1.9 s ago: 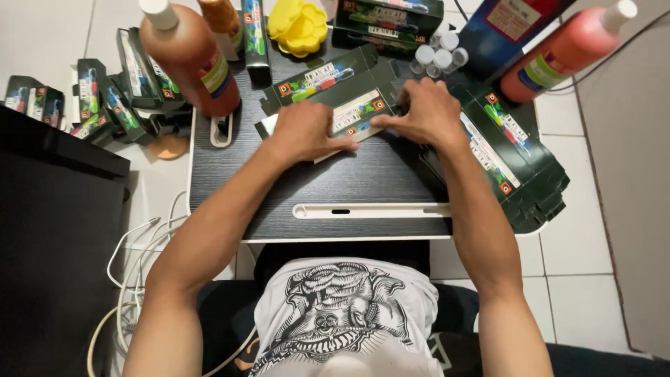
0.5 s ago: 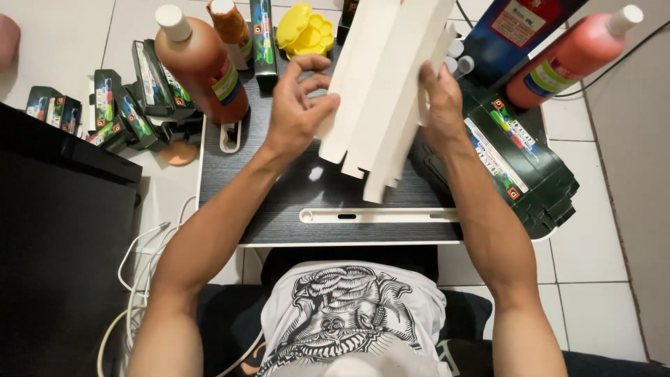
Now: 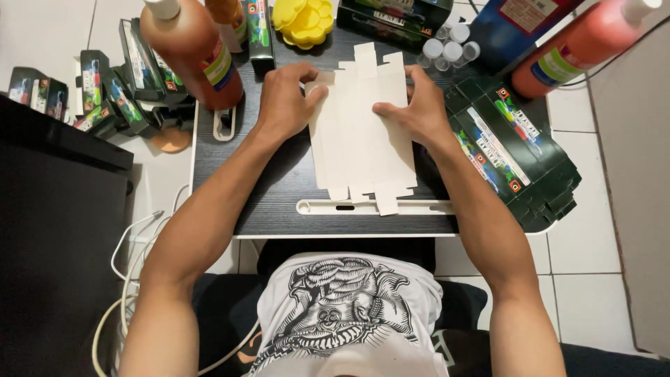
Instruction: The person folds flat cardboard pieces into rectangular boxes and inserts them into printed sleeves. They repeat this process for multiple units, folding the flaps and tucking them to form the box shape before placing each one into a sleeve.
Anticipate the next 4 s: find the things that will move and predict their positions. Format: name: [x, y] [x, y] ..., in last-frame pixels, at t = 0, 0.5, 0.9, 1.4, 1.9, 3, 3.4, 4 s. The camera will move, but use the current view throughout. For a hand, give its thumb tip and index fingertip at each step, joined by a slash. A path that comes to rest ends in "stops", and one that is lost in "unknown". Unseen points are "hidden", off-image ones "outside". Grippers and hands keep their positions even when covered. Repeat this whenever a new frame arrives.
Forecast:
flat cardboard box blank, dark green print with white inside: [363, 131] [370, 142] stops
left hand: [325, 88]/[320, 78] [331, 105]/[328, 100] [329, 111]/[328, 113] [322, 112]/[318, 113] [340, 118]/[318, 105] [339, 104]/[346, 95] [342, 118]/[335, 105] [343, 120]/[333, 106]
right hand: [374, 108]/[396, 75] [364, 120]/[367, 97] [364, 118]/[365, 98] [363, 119]/[364, 97] [362, 120]/[362, 98] [344, 132]/[356, 81] [335, 145]/[340, 98] [334, 136]/[345, 104]

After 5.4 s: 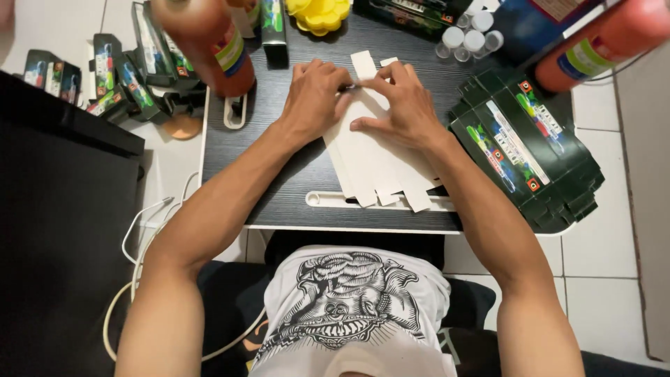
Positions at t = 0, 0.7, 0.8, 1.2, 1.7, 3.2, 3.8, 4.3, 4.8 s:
left hand: [353, 95]/[349, 84] [362, 93]/[354, 85] [369, 106]/[350, 88] [343, 67]/[346, 64] [354, 91]/[364, 58] [351, 91]/[360, 89] [353, 98]/[355, 96] [356, 101]/[358, 94] [353, 103]/[355, 96]
right hand: [351, 128]/[358, 85] [354, 126]/[360, 81] [357, 123]/[367, 61] [367, 109]/[388, 47] [366, 107]/[388, 52] [386, 94]/[372, 94] [384, 93]/[364, 90] [378, 98]/[365, 89] [383, 92]/[375, 86]

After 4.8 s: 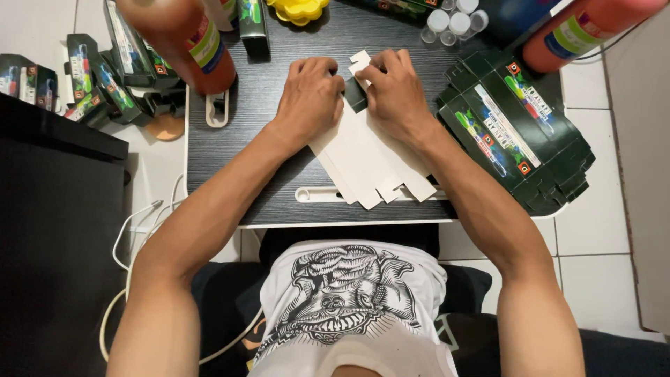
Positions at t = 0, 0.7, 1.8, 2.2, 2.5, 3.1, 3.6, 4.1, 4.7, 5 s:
flat cardboard box blank, dark green print with white inside: [365, 134] [365, 135] [354, 133] [349, 121] [348, 122] [350, 121] [349, 121] [348, 124] [352, 123] [352, 130]
left hand: [338, 95]/[340, 88] [365, 120]/[340, 84] [341, 66]/[339, 48] [332, 51]/[340, 46] [349, 71]/[354, 72] [345, 73]/[346, 78] [348, 73]/[351, 70] [335, 56]/[334, 52] [330, 40]/[332, 27] [343, 46]/[347, 39]
right hand: [369, 82]/[360, 76] [368, 74]/[364, 52] [371, 67]/[363, 54] [372, 70]/[359, 69] [378, 82]/[359, 64] [387, 71]/[374, 59] [382, 76]/[372, 67] [365, 83]/[374, 64] [362, 83]/[370, 53] [371, 80]/[370, 53]

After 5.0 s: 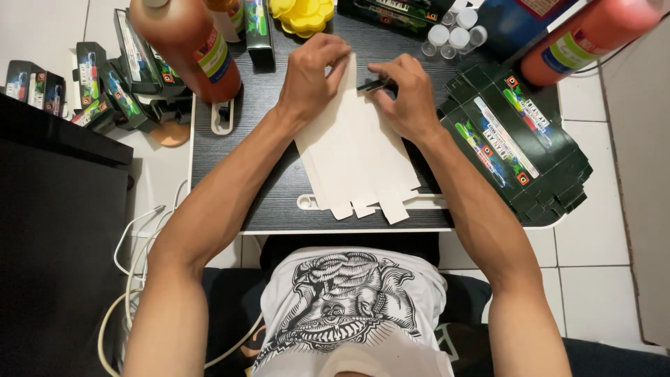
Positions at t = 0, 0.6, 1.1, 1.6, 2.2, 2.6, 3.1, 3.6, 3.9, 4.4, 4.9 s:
flat cardboard box blank, dark green print with white inside: [354, 138] [358, 140] [358, 137] [360, 133] [355, 131] [351, 129] [348, 136] [351, 133] [356, 137] [369, 117] [367, 130]
left hand: [346, 57]/[350, 50] [353, 58]/[358, 44] [360, 67]/[357, 53] [373, 96]/[365, 81] [359, 70]/[356, 52] [355, 58]/[351, 28] [363, 56]/[366, 32] [369, 55]/[369, 42] [378, 78]/[359, 71] [357, 59]/[337, 18] [366, 63]/[372, 35]
right hand: [373, 90]/[372, 64] [384, 69]/[387, 67] [387, 64]/[388, 47] [397, 55]/[402, 35] [394, 56]/[395, 44] [375, 76]/[381, 51] [381, 78]/[389, 80] [376, 88]/[386, 65] [380, 84]/[393, 67] [401, 65]/[407, 62] [391, 77]/[399, 77]

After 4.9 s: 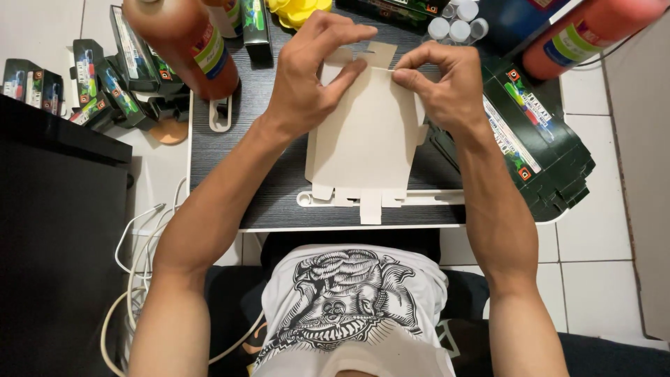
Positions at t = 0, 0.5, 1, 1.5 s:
left hand: [365, 58]/[371, 29] [372, 79]/[361, 60] [374, 76]/[352, 80] [356, 63]/[355, 46]
right hand: [391, 72]/[399, 72] [388, 69]/[394, 73] [370, 75]/[381, 80] [393, 66]/[398, 71]

